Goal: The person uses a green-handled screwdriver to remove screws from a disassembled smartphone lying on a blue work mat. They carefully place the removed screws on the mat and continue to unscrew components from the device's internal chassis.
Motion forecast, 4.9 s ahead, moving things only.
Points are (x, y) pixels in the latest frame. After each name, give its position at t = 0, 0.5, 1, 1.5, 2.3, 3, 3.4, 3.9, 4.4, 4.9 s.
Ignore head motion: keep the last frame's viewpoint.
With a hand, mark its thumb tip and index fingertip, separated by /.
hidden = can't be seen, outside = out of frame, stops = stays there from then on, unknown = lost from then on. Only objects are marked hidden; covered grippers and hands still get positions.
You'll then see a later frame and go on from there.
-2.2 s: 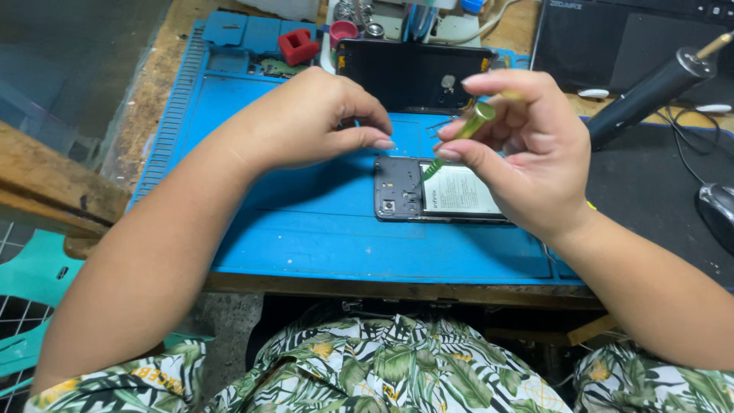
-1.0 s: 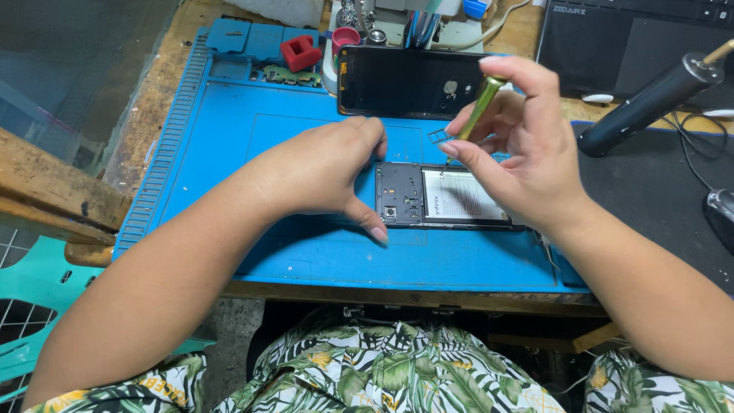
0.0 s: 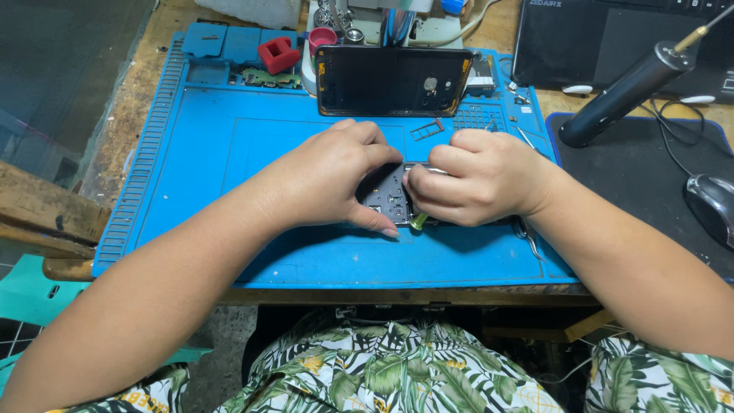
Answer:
green-handled screwdriver: (422, 216) (422, 208) (430, 203) (437, 193) (425, 173) stops
small black motherboard cover plate: (388, 194) (385, 192) (375, 184) (324, 163) hidden hidden hidden hidden hidden hidden
left hand: (389, 237)/(398, 160) (390, 231)/(400, 159) (385, 215)/(394, 142) (332, 196)/(351, 136) (389, 154)/(378, 149) (403, 177)/(389, 166) stops
right hand: (422, 187)/(414, 180) (428, 185)/(397, 177) (424, 178)/(394, 174) (430, 177)/(403, 165) (431, 179)/(413, 153) (498, 215)/(498, 172) (696, 206)/(717, 181) (689, 205)/(713, 191) (695, 207)/(722, 196) (696, 207)/(718, 192)

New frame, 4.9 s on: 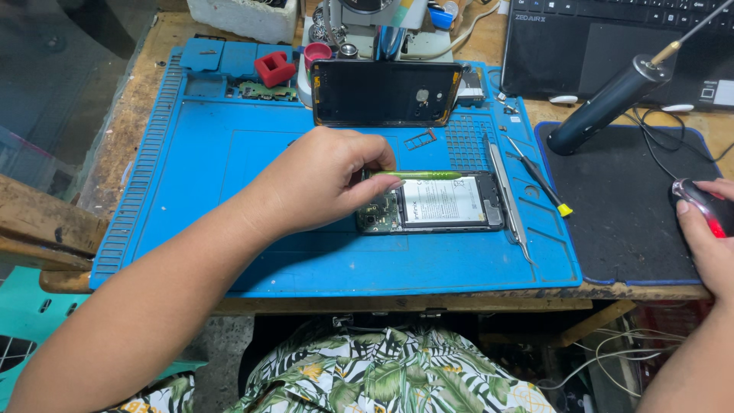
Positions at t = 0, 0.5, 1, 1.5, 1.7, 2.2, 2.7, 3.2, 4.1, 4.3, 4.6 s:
right hand: (680, 207)/(700, 192) (679, 209)/(694, 194) (668, 211)/(688, 190) (670, 214)/(686, 193) (672, 214)/(690, 195) (674, 212)/(700, 194) (672, 213)/(702, 196) (671, 213)/(714, 179) (676, 211)/(691, 194) stops

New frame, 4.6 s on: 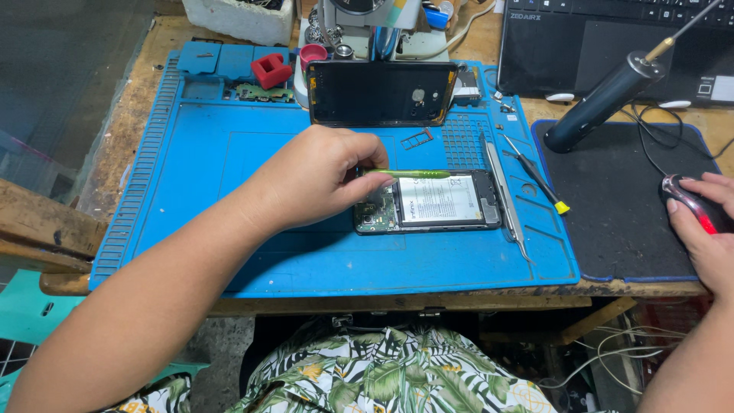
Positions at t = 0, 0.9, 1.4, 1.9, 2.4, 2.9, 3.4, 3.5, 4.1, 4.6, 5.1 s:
green-handled screwdriver: (408, 173) (406, 173) (424, 172) (493, 103) (485, 115) (460, 132) (457, 137) (456, 138) (458, 151) (450, 149) (447, 155)
opened smartphone with white battery: (427, 202) (427, 202) (427, 202) (427, 202) (396, 208) (382, 212) (383, 213) (383, 213) (381, 212) (380, 212) (372, 216)
left hand: (387, 182)/(377, 169) (385, 182)/(374, 171) (407, 182)/(396, 167) (406, 246)/(406, 138) (378, 246)/(395, 166) (375, 255)/(400, 189) (374, 254)/(401, 192) (375, 254)/(402, 191) (373, 254)/(400, 192) (371, 253)/(400, 193) (360, 254)/(396, 192)
right hand: (672, 205)/(688, 189) (684, 198)/(704, 184) (462, 192)/(451, 156) (483, 112)/(482, 74) (477, 118)/(490, 65) (458, 132)/(471, 96) (455, 138)/(469, 102) (455, 142)/(468, 106) (465, 136)/(476, 127) (440, 164)/(445, 129) (459, 158)/(449, 138)

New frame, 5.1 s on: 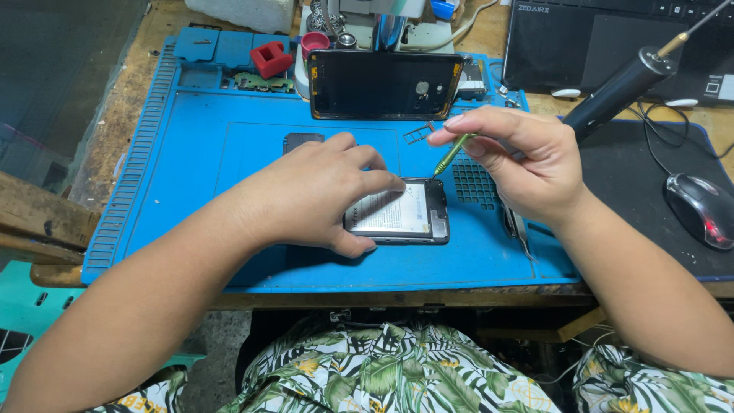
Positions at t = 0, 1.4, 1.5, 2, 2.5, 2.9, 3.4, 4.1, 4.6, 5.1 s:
green-handled screwdriver: (454, 150) (463, 150) (471, 142) (455, 140) (455, 144) (454, 139) (489, 119) (488, 117) (488, 118) (473, 142)
opened smartphone with white battery: (375, 211) (368, 214) (368, 214) (368, 214) (368, 214) (368, 214) (368, 214) (368, 214) (390, 214) (372, 216)
left hand: (362, 250)/(400, 188) (451, 171)/(452, 156) (457, 168)/(451, 152) (439, 186)/(441, 163) (426, 182)/(421, 172) (426, 184)/(422, 168) (421, 167)/(420, 159) (385, 177)/(388, 164) (402, 252)/(411, 172) (452, 197)/(458, 145)
right hand: (466, 154)/(456, 133) (462, 172)/(468, 135) (465, 159)/(471, 130) (452, 159)/(452, 115) (449, 162)/(445, 122) (448, 160)/(445, 112) (479, 134)/(505, 76) (477, 134)/(500, 76) (476, 136)/(502, 76) (464, 156)/(474, 107)

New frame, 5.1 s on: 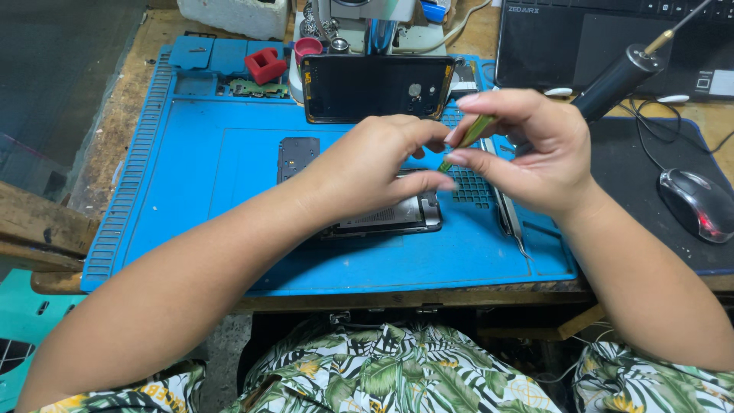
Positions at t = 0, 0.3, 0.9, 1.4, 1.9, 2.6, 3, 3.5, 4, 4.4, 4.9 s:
green-handled screwdriver: (466, 141) (455, 154) (453, 143) (455, 143) (453, 144) stops
left hand: (447, 196)/(452, 144) (448, 176)/(457, 156) (443, 165)/(455, 148) stops
right hand: (458, 155)/(466, 107) (469, 168)/(473, 130) (660, 205)/(687, 174) (666, 202)/(700, 185) (665, 202)/(698, 173) (667, 207)/(682, 187) stops

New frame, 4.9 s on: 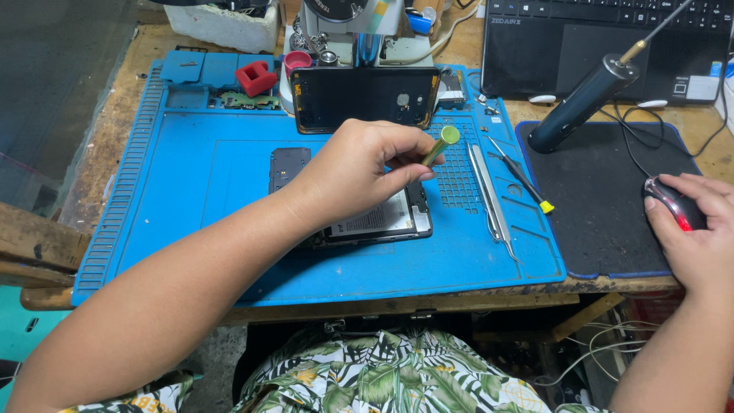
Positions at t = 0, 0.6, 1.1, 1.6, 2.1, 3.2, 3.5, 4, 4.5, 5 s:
right hand: (651, 203)/(666, 185) (650, 201)/(677, 188) (649, 202)/(679, 177) (653, 201)/(675, 185) (653, 202)/(677, 187) (655, 203)/(676, 187) (654, 201)/(677, 187) (652, 205)/(676, 192) (648, 203)/(680, 187) (651, 207)/(676, 194)

